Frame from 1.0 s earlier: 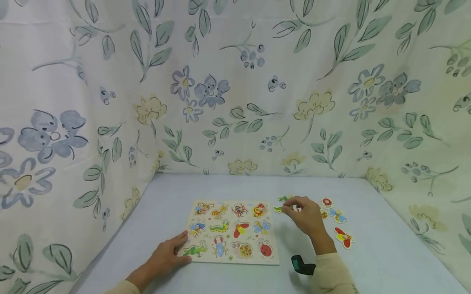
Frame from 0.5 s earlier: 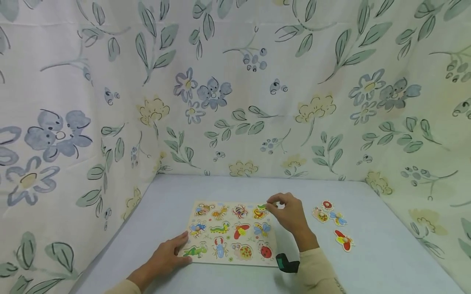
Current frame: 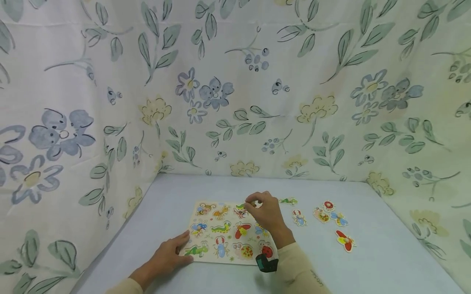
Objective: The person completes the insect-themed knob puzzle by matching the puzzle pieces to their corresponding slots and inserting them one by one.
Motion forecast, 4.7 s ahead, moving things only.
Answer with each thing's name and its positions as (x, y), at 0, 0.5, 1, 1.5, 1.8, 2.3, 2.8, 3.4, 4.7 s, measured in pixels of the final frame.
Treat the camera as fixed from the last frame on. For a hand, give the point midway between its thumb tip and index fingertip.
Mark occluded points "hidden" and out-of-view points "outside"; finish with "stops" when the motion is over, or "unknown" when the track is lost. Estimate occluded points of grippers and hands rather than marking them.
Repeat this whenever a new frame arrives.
green caterpillar puzzle piece: (242, 206) (224, 211) (219, 217) (217, 227) (217, 229) (216, 230) (215, 230) (221, 227) (221, 227)
right hand: (244, 205) (226, 209) (220, 215) (218, 223) (218, 226) (217, 228) (218, 228) (225, 210) (311, 170)

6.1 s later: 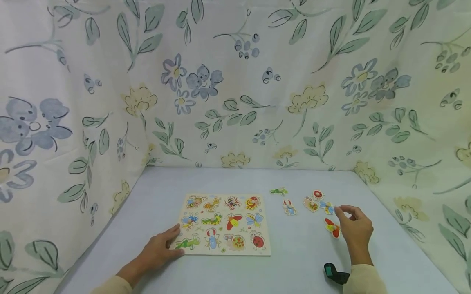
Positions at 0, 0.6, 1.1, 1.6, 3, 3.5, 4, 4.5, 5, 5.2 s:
red and yellow firefly puzzle piece: (333, 228) (333, 228) (332, 228) (330, 226) (327, 227) (326, 221) (306, 210) (279, 201) (255, 202) (248, 204)
right hand: (342, 209) (339, 218) (336, 225) (336, 227) (330, 224) (329, 218) (308, 206) (280, 196) (254, 198) (246, 200)

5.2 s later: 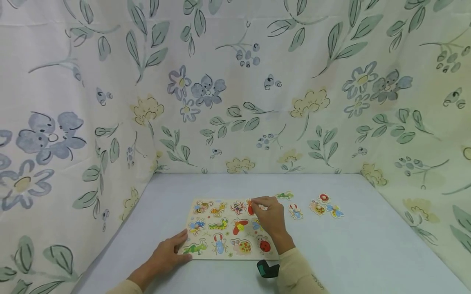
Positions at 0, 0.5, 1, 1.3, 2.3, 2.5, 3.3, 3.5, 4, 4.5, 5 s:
red and yellow firefly puzzle piece: (252, 207) (240, 214) (237, 222) (238, 225) stops
right hand: (251, 203) (239, 210) (235, 217) (236, 221) (235, 226) (235, 224) (268, 184) (282, 174) (323, 163) (343, 178) (339, 195)

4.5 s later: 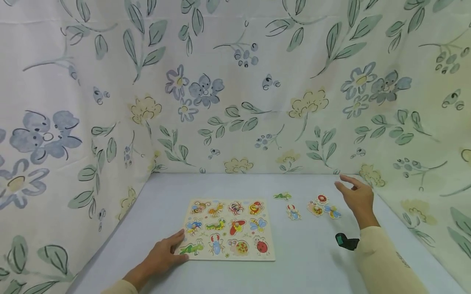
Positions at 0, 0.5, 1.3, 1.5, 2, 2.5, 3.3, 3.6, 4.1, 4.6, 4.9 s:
blue dragonfly puzzle piece: (332, 212) (332, 212) (332, 212) (331, 210) (330, 210) (333, 212) (334, 205) (329, 198) (300, 187) (268, 192) (257, 200)
right hand: (341, 179) (337, 196) (334, 209) (334, 210) (334, 209) (339, 211) (339, 205) (335, 197) (306, 186) (272, 191) (261, 200)

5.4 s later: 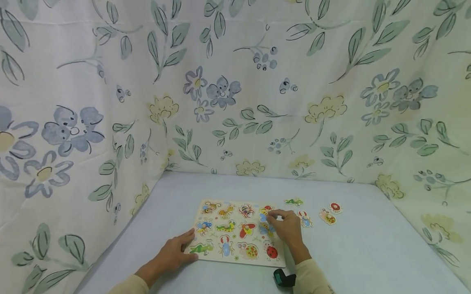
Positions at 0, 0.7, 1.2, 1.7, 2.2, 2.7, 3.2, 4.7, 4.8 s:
blue dragonfly puzzle piece: (266, 217) (264, 228) stops
right hand: (268, 217) (267, 227) (267, 231) (267, 231) (268, 223) (288, 194) (301, 171) (296, 199) (295, 201)

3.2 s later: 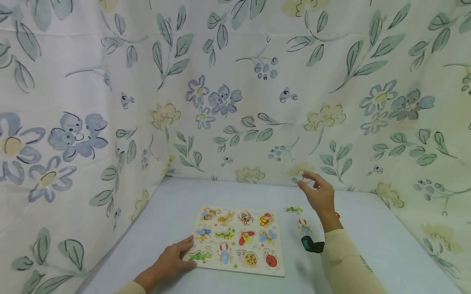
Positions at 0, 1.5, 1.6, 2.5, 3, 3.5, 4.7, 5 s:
green grasshopper puzzle piece: (294, 210) (292, 209) (292, 209) (294, 199) (278, 199) (256, 206) (205, 241) (199, 246)
right hand: (301, 178) (296, 206) (295, 208) (297, 199) (282, 199) (260, 206) (207, 239) (200, 243)

